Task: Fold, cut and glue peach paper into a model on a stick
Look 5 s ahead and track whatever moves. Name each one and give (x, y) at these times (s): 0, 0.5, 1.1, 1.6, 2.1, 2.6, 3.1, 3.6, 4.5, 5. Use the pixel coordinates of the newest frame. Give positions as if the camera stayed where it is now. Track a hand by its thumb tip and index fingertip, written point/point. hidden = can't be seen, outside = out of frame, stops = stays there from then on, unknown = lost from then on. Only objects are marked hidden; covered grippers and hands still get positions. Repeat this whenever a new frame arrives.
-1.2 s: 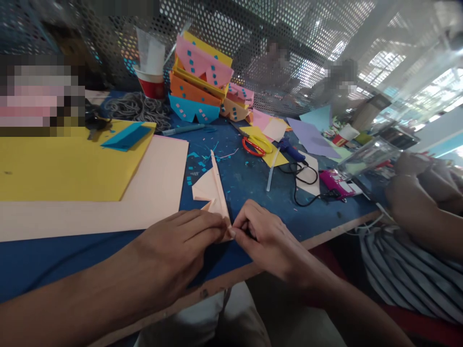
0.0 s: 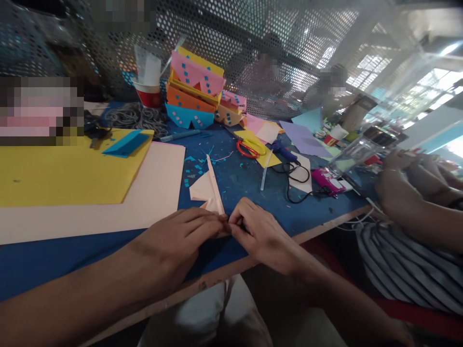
folded peach paper glasses: (212, 199) (212, 200) (211, 199) (210, 198) (209, 197) (209, 197) (210, 200) (208, 200) (202, 197) (200, 199)
red and yellow handled scissors: (245, 146) (245, 146) (245, 146) (245, 146) (242, 146) (269, 148) (263, 201) (248, 207) (241, 208) (235, 213)
left hand: (200, 242)/(230, 232) (196, 242)/(228, 234) (193, 242)/(229, 234) (196, 246)/(228, 238) (201, 244)/(227, 235) (198, 234)/(228, 236) (186, 230)/(222, 224) (186, 231)/(219, 221) (186, 231)/(215, 227) (185, 230)/(207, 229)
right hand: (232, 225)/(234, 229) (228, 227)/(232, 228) (229, 227)/(230, 227) (245, 170)/(243, 173) (241, 148)/(245, 141) (254, 151)/(258, 158) (238, 210)/(242, 215) (227, 214)/(232, 236) (210, 224)/(217, 242) (210, 223)/(218, 247)

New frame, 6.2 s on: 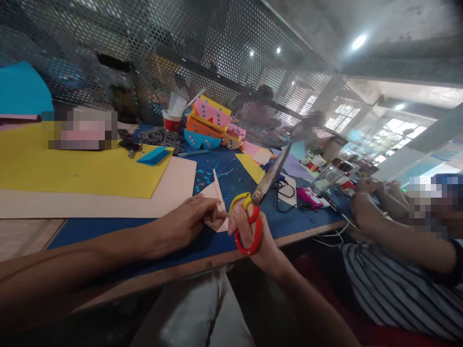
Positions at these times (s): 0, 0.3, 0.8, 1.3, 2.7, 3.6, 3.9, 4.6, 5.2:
folded peach paper glasses: (216, 200) (214, 196) (212, 193) (212, 192) (216, 199) (214, 147) (228, 158) (226, 175) (219, 198)
red and yellow handled scissors: (255, 202) (238, 208) (235, 206) (231, 208) (255, 189) (256, 189) (260, 191) stops
left hand: (195, 223)/(218, 219) (196, 222)/(218, 222) (196, 223)/(217, 224) (198, 223)/(221, 220) (220, 229)/(229, 226) (210, 149)/(215, 151) (218, 137)/(219, 138) (212, 184)/(198, 178) (214, 198)/(210, 202)
right hand: (231, 207)/(231, 228) (223, 209)/(224, 228) (218, 211)/(217, 220) (215, 211)/(215, 223) (258, 194)/(261, 189) (263, 187)/(263, 182) (236, 190)/(240, 173) (262, 190)/(256, 187) (251, 224)/(253, 209)

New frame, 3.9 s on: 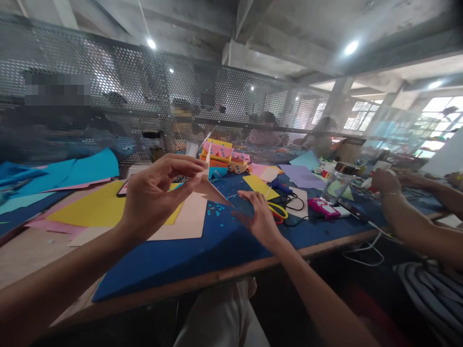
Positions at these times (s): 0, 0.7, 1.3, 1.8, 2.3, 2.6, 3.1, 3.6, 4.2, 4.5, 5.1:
folded peach paper glasses: (209, 187) (222, 197) (219, 216) (228, 226) (230, 231) (229, 230) (230, 229) (229, 229) (227, 227) stops
left hand: (200, 176)/(202, 175) (210, 206)/(203, 203) (217, 217)/(213, 221) (227, 223)/(221, 220) (223, 249)/(232, 251) (227, 254)/(233, 253) (225, 259)/(233, 256) (221, 257)/(229, 258) (217, 249)/(229, 252) (217, 250)/(230, 252) (216, 246)/(230, 241)
right hand: (238, 208)/(239, 194) (254, 205)/(248, 203) (250, 237)/(246, 223) (240, 248)/(234, 246) (240, 254)/(232, 253) (240, 256)/(233, 253) (239, 259)/(233, 257) (232, 250)/(235, 253) (230, 246)/(234, 247) (232, 248)/(235, 248) (234, 248)/(233, 248)

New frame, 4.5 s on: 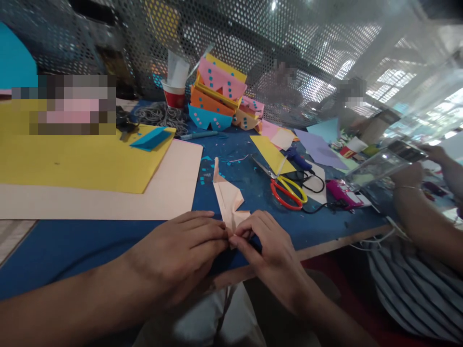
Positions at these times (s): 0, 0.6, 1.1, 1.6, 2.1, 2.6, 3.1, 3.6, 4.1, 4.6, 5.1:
red and yellow handled scissors: (280, 184) (280, 184) (280, 184) (280, 184) (280, 184) (276, 182) (303, 182) (290, 216) (268, 214) (266, 219) (264, 219)
left hand: (215, 249)/(234, 251) (213, 244)/(236, 237) (207, 247)/(235, 236) (207, 248)/(238, 242) (216, 260)/(240, 244) (215, 256)/(235, 246) (200, 235)/(232, 241) (193, 239)/(223, 248) (197, 237)/(220, 246) stops
right hand: (233, 237)/(239, 240) (236, 237)/(237, 240) (235, 236)/(236, 239) (242, 238)/(237, 236) (250, 239)/(237, 233) (288, 190)/(286, 183) (295, 191)/(296, 188) (257, 219)/(257, 228) (236, 224)/(242, 235) (237, 227)/(242, 233) (234, 230)/(240, 239)

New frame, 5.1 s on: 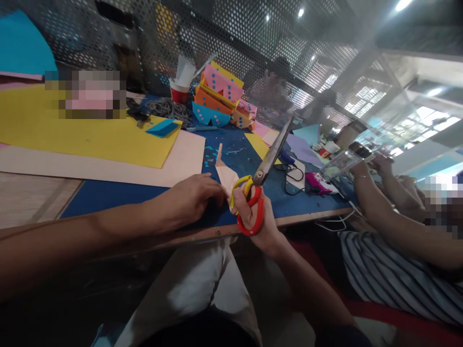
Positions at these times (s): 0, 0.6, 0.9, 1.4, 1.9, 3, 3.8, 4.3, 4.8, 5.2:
folded peach paper glasses: (228, 181) (231, 185) (231, 184) (229, 180) (227, 179) (227, 177) (232, 184) (229, 181) (227, 176) (249, 167)
red and yellow handled scissors: (256, 184) (273, 181) (274, 181) (265, 185) (261, 184) (254, 183) (276, 146) (296, 136) stops
left hand: (202, 200)/(221, 208) (201, 200)/(220, 208) (202, 200)/(220, 208) (201, 200)/(220, 207) (201, 200)/(220, 208) (202, 201)/(221, 208) (206, 195)/(219, 204) (208, 179)/(216, 184) (212, 163)/(210, 157) (221, 165)/(217, 153)
right hand: (235, 190)/(239, 199) (245, 187)/(248, 193) (247, 185)/(251, 194) (241, 186)/(242, 198) (233, 188)/(236, 196) (229, 187)/(233, 199) (266, 150)/(272, 153) (251, 147)/(246, 144) (234, 144)/(232, 145) (248, 133)/(242, 134)

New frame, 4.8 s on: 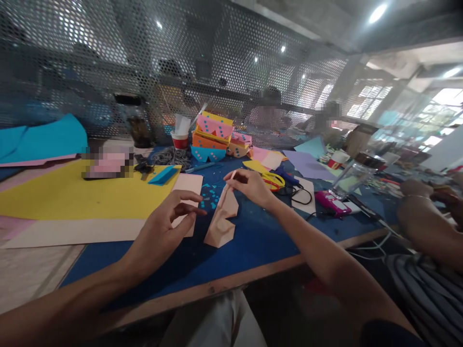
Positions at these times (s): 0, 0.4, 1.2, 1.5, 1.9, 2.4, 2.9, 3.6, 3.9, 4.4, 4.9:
folded peach paper glasses: (223, 216) (239, 207) (212, 188) (206, 185) (207, 187) (207, 189) (207, 198) (198, 246) (202, 254) (196, 255) (182, 259)
left hand: (201, 210)/(200, 202) (209, 210)/(208, 195) (187, 187)/(179, 190) (180, 183)/(174, 186) (182, 185)/(177, 185) (178, 179)/(184, 180) (180, 181)/(187, 187) (192, 195)/(200, 205) (197, 199)/(200, 209) (202, 203)/(199, 210) (202, 205)/(197, 211)
right hand: (226, 182)/(225, 183) (231, 174)/(229, 174) (235, 163)/(225, 171) (235, 165)/(225, 170) (232, 168)/(229, 168) (229, 174)/(229, 166) (226, 177)/(224, 173) (199, 187)/(201, 186) (198, 197)/(197, 197) (198, 200)/(198, 201) (198, 204)/(195, 207)

